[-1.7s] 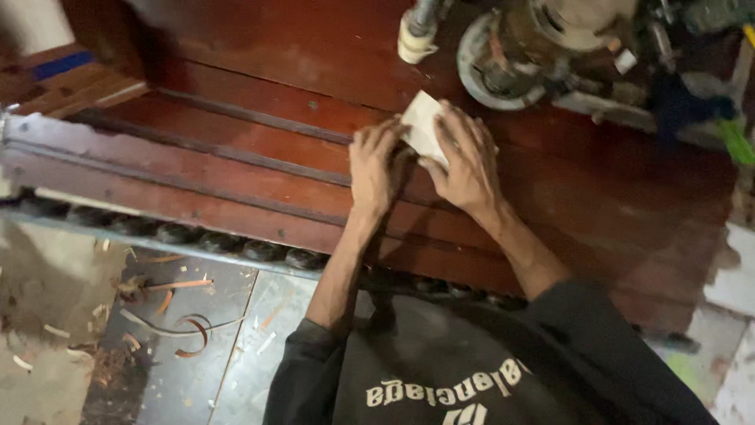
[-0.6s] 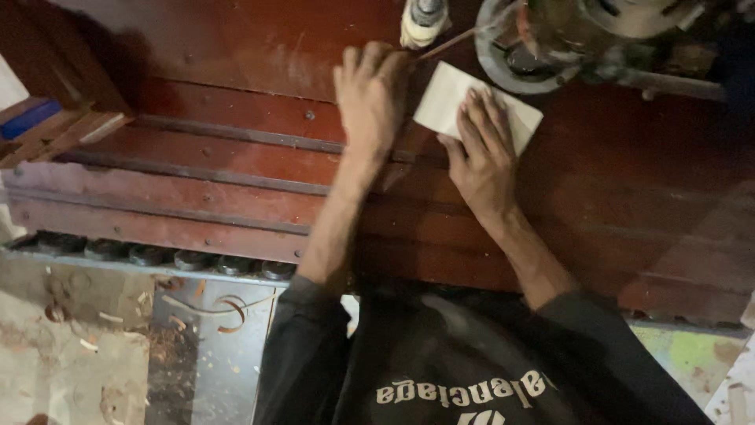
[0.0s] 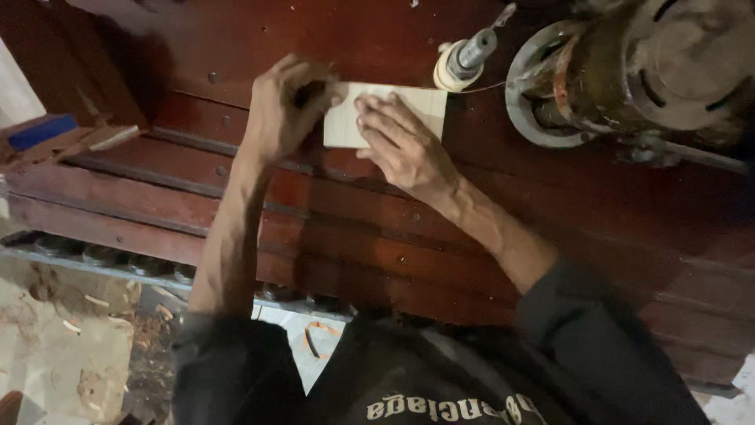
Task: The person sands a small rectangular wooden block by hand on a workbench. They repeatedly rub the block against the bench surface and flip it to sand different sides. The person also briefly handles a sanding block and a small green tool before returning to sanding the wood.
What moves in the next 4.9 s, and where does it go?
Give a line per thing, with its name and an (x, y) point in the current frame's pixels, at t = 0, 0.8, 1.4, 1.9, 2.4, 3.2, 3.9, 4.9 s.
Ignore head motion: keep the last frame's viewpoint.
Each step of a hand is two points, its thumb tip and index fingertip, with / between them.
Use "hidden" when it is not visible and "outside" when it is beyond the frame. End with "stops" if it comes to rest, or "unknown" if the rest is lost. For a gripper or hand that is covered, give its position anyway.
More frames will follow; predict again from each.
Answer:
pale wooden block with orange edging: (383, 116) (401, 82) (507, 272) (444, 277) (455, 273) (575, 378) outside (571, 301)
left hand: (336, 93)/(331, 76) (407, 118)/(369, 93) (506, 290)/(424, 216) (618, 384)/(617, 281) (632, 380)/(645, 293) (566, 414)/(569, 386) outside (534, 291)/(534, 275)
right hand: (360, 146)/(364, 125) (516, 349)/(490, 343) (523, 356)/(569, 312) (488, 319)/(521, 289) (470, 308)/(485, 288) (590, 393)/(601, 350) outside (598, 271)/(635, 223)

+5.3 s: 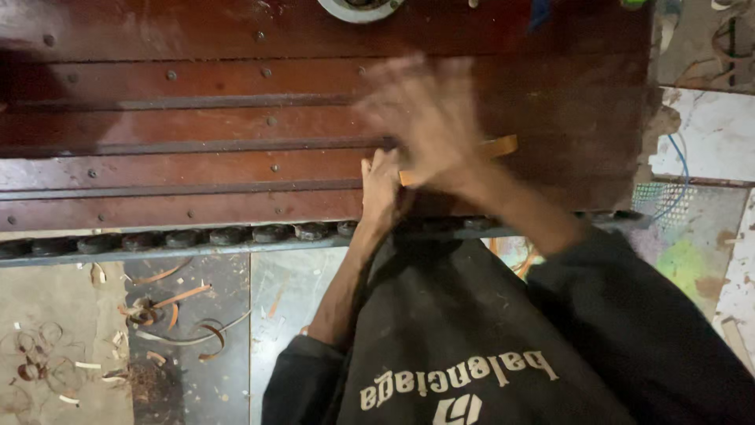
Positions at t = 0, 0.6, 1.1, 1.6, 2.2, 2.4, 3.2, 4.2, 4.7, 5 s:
pale wooden block with orange edging: (462, 161) (497, 288) (504, 324) (486, 238) (421, 179) (458, 166) (397, 155) (383, 174) (437, 155) (400, 173)
left hand: (417, 181)/(416, 165) (436, 373)/(430, 269) (408, 364)/(412, 345) (407, 297)/(401, 271) (399, 204)/(385, 187) (401, 197)/(392, 179) (271, 302)/(196, 205) (507, 222)/(467, 146) (325, 208)/(355, 130) (361, 186)/(342, 143)
right hand: (377, 165)/(360, 97) (500, 303)/(488, 259) (495, 347)/(482, 316) (455, 289)/(465, 259) (384, 173)/(394, 101) (346, 203)/(341, 130) (403, 205)/(404, 179) (404, 247)/(408, 196) (374, 221)/(373, 192) (409, 224)/(391, 192)

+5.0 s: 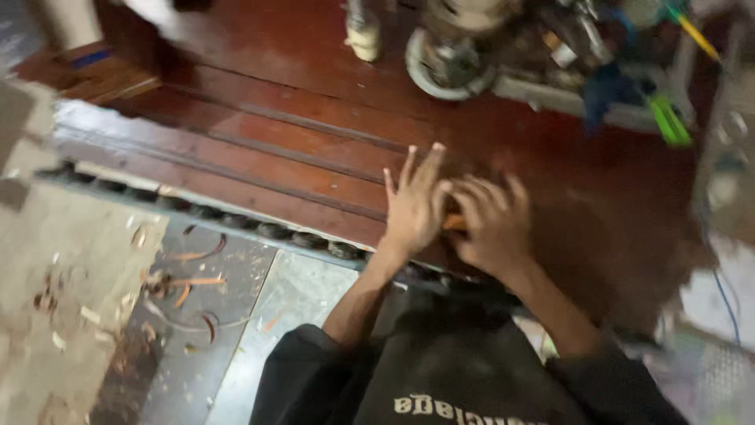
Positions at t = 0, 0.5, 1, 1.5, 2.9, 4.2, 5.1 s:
pale wooden block with orange edging: (454, 220) (444, 185) (250, 36) outside stops
golden-brown wooden block: hidden hidden outside outside (392, 132) (392, 84) (321, 40)
left hand: (442, 182)/(435, 149) (552, 235)/(541, 145) (264, 34)/(189, 19) outside (371, 146)/(362, 112) (348, 45)/(338, 15) (336, 79)/(298, 47)
right hand: (467, 234)/(462, 198) (492, 207)/(498, 186) (363, 179)/(370, 155) (360, 166)/(368, 166) (380, 159)/(394, 115) (366, 91)/(378, 72) (377, 91)/(348, 90)

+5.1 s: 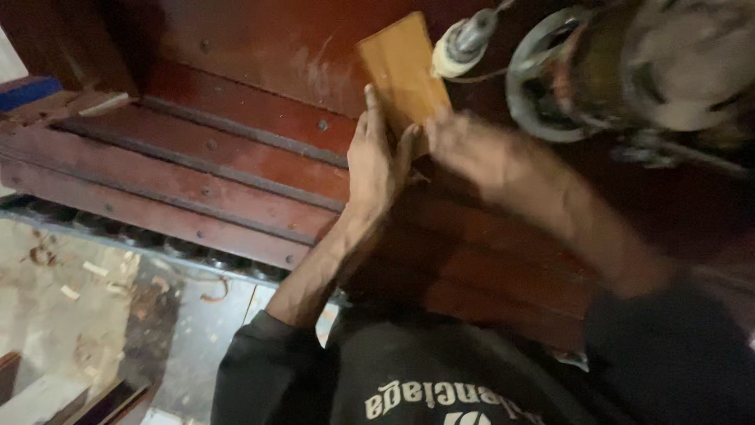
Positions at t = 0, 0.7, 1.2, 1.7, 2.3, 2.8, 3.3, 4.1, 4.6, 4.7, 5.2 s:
golden-brown wooden block: (405, 77) (441, 134) (451, 268) (546, 278) (524, 313) (514, 298) (505, 284) (501, 291) (542, 324) (531, 305) (476, 286)
left hand: (415, 126)/(367, 79) (452, 179)/(433, 76) (552, 321)/(565, 245) (525, 268)/(546, 211) (573, 307)/(559, 229) outside (532, 349)/(523, 217) (671, 403)/(683, 293) outside/(735, 323) outside/(718, 325) (599, 363)/(603, 278)
right hand: (477, 159)/(437, 154) (544, 362)/(576, 317) (502, 292)/(514, 287) (515, 275)/(530, 252) (491, 290)/(493, 281) (477, 283)/(485, 264) (514, 299)/(545, 282) (500, 315)/(507, 283) (497, 316)/(521, 293) (494, 308)/(517, 286) (483, 306)/(502, 284)

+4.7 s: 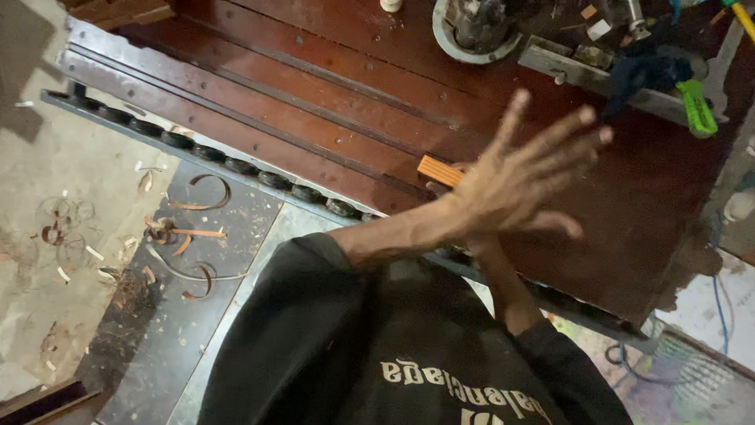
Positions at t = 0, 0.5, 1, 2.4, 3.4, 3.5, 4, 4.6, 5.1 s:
golden-brown wooden block: (446, 174) (405, 170) (397, 167) (407, 179) hidden hidden (425, 167) (494, 318) (485, 296)
left hand: (569, 231)/(582, 151) (498, 208)/(497, 134) (515, 222)/(516, 140) (452, 155)/(447, 76) (498, 193)/(516, 55) (497, 165)/(500, 53) (470, 151)/(457, 94) (457, 311)/(485, 262) (462, 254)/(464, 253)
right hand: (425, 198)/(445, 178) (419, 203)/(435, 183) (418, 212)/(421, 180) (415, 190)/(435, 177) (416, 188)/(429, 167) (406, 186)/(418, 165) (426, 184)/(442, 166) (476, 306)/(479, 267) (488, 301)/(500, 273)

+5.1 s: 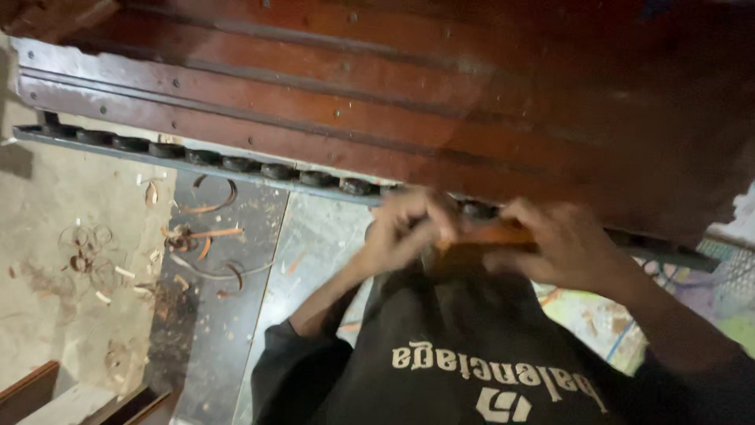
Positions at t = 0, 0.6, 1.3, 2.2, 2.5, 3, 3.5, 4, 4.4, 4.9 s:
golden-brown wooden block: (486, 248) (395, 148) (425, 131) (439, 128) (386, 131) (230, 36) outside outside hidden hidden
golden-brown wooden block: hidden hidden hidden hidden hidden hidden outside outside (163, 126) (202, 110)
left hand: (452, 212)/(454, 210) (518, 124)/(491, 37) (577, 137)/(550, 55) (425, 90)/outside (513, 120)/outside (295, 80)/(219, 42) outside outside (210, 93)/(132, 52) (230, 134)/(169, 110)
right hand: (491, 251)/(500, 219) (449, 145)/(461, 124) (434, 143)/(447, 111) (420, 147)/(428, 120) (412, 138)/(420, 107) (333, 91)/(325, 51) (325, 87)/(336, 90) (327, 73)/(337, 75) (332, 91)/(340, 85) (251, 128)/(207, 119)

